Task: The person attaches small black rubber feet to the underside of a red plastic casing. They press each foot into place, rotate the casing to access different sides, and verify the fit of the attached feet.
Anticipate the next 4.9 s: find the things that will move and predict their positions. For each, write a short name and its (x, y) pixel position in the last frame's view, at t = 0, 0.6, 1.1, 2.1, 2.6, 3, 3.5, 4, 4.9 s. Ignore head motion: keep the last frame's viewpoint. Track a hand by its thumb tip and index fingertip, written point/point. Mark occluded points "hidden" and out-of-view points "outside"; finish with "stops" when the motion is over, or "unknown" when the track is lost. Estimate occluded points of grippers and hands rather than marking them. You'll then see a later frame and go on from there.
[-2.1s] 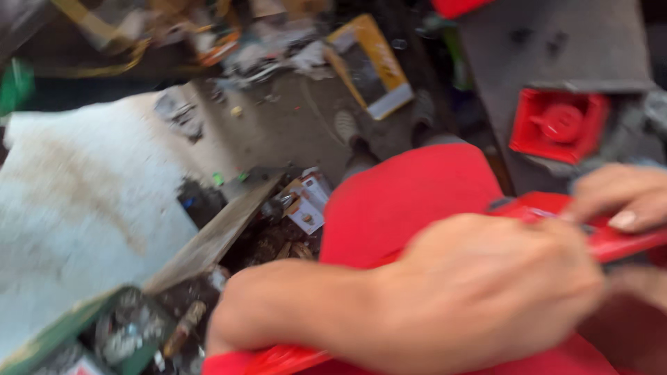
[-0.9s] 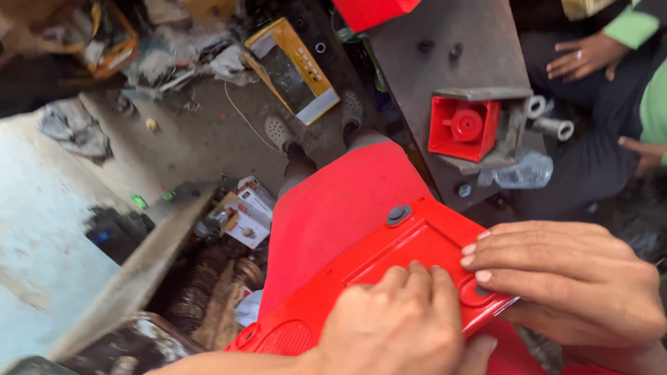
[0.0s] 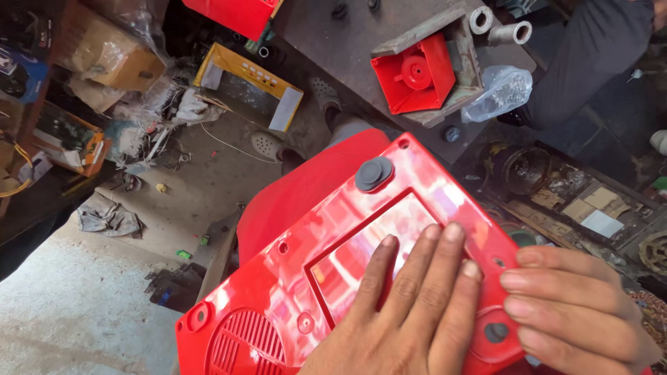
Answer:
red plastic casing panel: (349, 292) (348, 299) (366, 293) (348, 295) (377, 269) (354, 287) (378, 262) (362, 275) (330, 238)
small black rubber foot: (496, 332) (469, 314) (464, 297) (466, 310) (448, 251) (457, 231) (449, 260) (384, 261) (398, 177)
left hand: (459, 316)/(462, 259) (432, 318)/(442, 250) (410, 365)/(442, 248) (433, 362)/(448, 262) (418, 294)/(405, 275) (414, 265)/(412, 248) (397, 275)/(412, 252) (363, 253)/(346, 243) (370, 188)/(385, 138)
right hand: (522, 335)/(533, 326) (485, 321)/(491, 296) (489, 315)/(475, 270) (487, 311)/(470, 289) (453, 236)/(448, 194) (439, 249)/(448, 196) (441, 284)/(454, 224) (443, 336)/(433, 229) (439, 166)/(461, 130)

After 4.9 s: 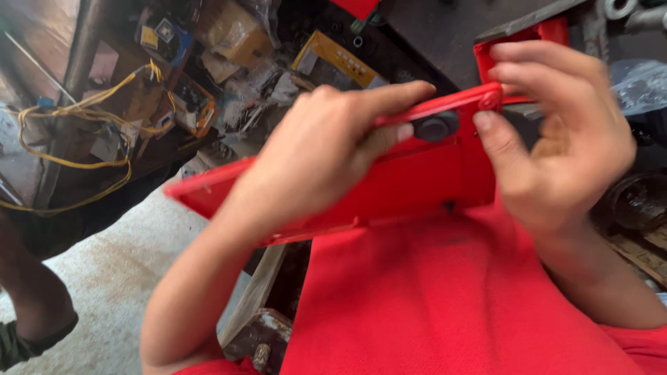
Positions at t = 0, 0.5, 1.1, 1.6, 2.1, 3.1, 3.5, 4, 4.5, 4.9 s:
red plastic casing panel: (365, 182) (357, 162) (306, 241) (285, 274) (274, 346) (251, 348) (273, 304) (368, 226) (355, 268) (262, 207)
small black rubber foot: (435, 127) (386, 138) (344, 147) (370, 156) (403, 185) (255, 277) (268, 245) (311, 204) (344, 174) (332, 124)
left hand: (406, 135)/(425, 90) (360, 161)/(346, 121) (307, 197)/(273, 172) (267, 256)/(241, 239) (197, 313)/(204, 284) (217, 246)/(251, 228) (253, 218)/(262, 171) (338, 153)/(353, 132) (315, 266)/(327, 244) (306, 287)/(278, 305)
right hand: (476, 117)/(502, 80) (380, 136)/(393, 94) (332, 154)/(355, 140) (359, 168)/(349, 148) (416, 186)/(383, 149) (267, 264)/(231, 269) (292, 235)/(235, 221) (375, 162)/(297, 130) (365, 174)/(351, 145) (359, 131)/(371, 108)

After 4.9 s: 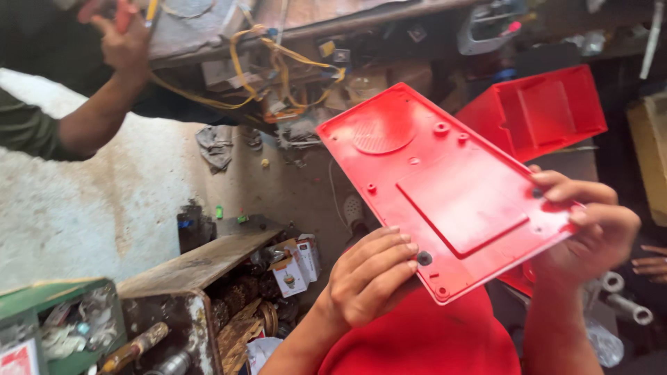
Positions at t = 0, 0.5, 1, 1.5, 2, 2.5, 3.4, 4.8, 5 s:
red plastic casing panel: (443, 187) (397, 176) (287, 185) (348, 176) (445, 265) (557, 278) (562, 303) (524, 305) (527, 300)
small black rubber foot: (538, 193) (488, 178) (331, 158) (412, 219) (515, 295) (498, 310) outside outside (475, 342)
left hand: (421, 266)/(412, 257) (348, 233)/(333, 238) (261, 222)/(235, 226) (313, 223)/(282, 203) (372, 269)/(403, 250) (450, 296)/(478, 244) (467, 358)/(481, 368) (461, 358)/(476, 355) (486, 342)/(509, 320)
right hand: (564, 215)/(576, 210) (484, 209)/(520, 193) (337, 160)/(321, 132) (406, 165)/(406, 122) (498, 308)/(536, 248) (504, 308)/(526, 280) outside outside (481, 361)/(514, 335)

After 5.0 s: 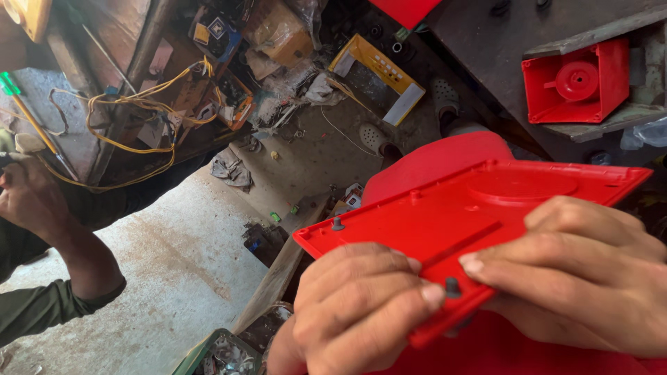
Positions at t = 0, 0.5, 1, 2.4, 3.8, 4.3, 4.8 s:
red plastic casing panel: (474, 214) (508, 194) (500, 194) (327, 340) (332, 282) (342, 264) (392, 285)
small black rubber foot: (452, 289) (458, 284) (487, 349) (282, 279) (316, 240) (340, 209) (379, 244)
left hand: (436, 310)/(433, 286) (438, 294)/(446, 293) (445, 336)/(471, 349) (247, 289)/(316, 217) (312, 184)/(365, 229) (326, 152)/(382, 168) (361, 180)/(438, 165)
right hand: (479, 293)/(480, 265) (470, 307)/(467, 269) (508, 339)/(496, 329) (326, 269)/(312, 259) (355, 229)/(345, 226) (388, 187)/(381, 178) (428, 244)/(411, 199)

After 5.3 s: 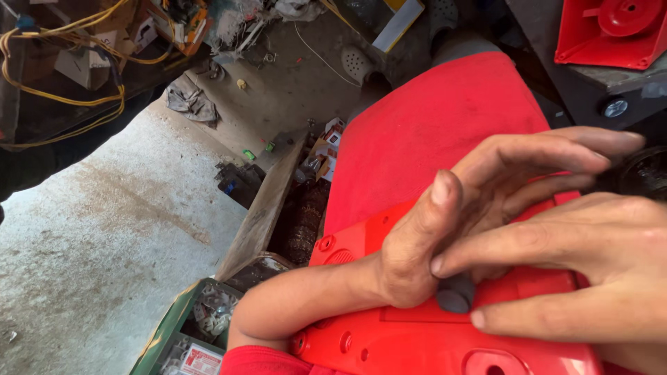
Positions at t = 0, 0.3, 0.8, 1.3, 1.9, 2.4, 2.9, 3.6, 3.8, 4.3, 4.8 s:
red plastic casing panel: (438, 307) (442, 307) (437, 300) (365, 202) (402, 212) (405, 212) (403, 213) (407, 216) (446, 247) (447, 202) (457, 211)
small black rubber foot: (454, 293) (466, 304) (493, 255) (486, 256) (518, 313) (545, 357) (531, 360) (535, 341) (558, 291) (592, 149) (648, 174)
left hand: (437, 182)/(563, 195) (476, 181)/(559, 182) (502, 298)/(477, 182) (427, 291)/(425, 247) (451, 280)/(446, 261) (460, 278)/(453, 268) (447, 268)/(447, 274) (482, 311)/(455, 268) (545, 348)/(520, 234) (521, 208)/(574, 156) (528, 199)/(588, 160)
right hand: (503, 315)/(477, 296) (500, 354)/(452, 336) (544, 294)/(503, 287) (535, 275)/(502, 264) (539, 358)/(514, 287) outside/(577, 349) outside/(554, 358) outside/(555, 337) outside/(564, 259) (581, 238)/(579, 144) (582, 226)/(624, 140)

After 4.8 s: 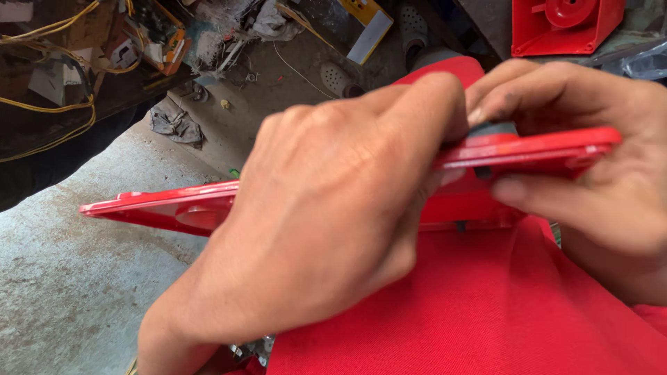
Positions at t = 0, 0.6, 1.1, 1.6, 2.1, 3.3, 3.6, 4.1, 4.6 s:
red plastic casing panel: (365, 187) (355, 184) (346, 182) (353, 179) (351, 181) (348, 186) (347, 183) (353, 187) (349, 199)
small black rubber foot: (490, 132) (490, 120) (487, 122) (491, 130) (496, 123) (492, 131) (491, 133) (506, 133) hidden
left hand: (409, 167)/(427, 127) (414, 155)/(428, 124) (409, 173)/(437, 124) (423, 162)/(431, 139) (420, 166)/(429, 131) (453, 174)/(449, 139) (420, 173)/(460, 113) (428, 166)/(440, 142) (450, 171)/(460, 123)
right hand: (473, 186)/(480, 112) (483, 161)/(493, 113) (490, 163)/(509, 124) (484, 168)/(499, 134) (491, 164)/(496, 123) (486, 182)/(518, 118) (469, 178)/(508, 123) (503, 173)/(513, 121) (499, 204)/(503, 140)

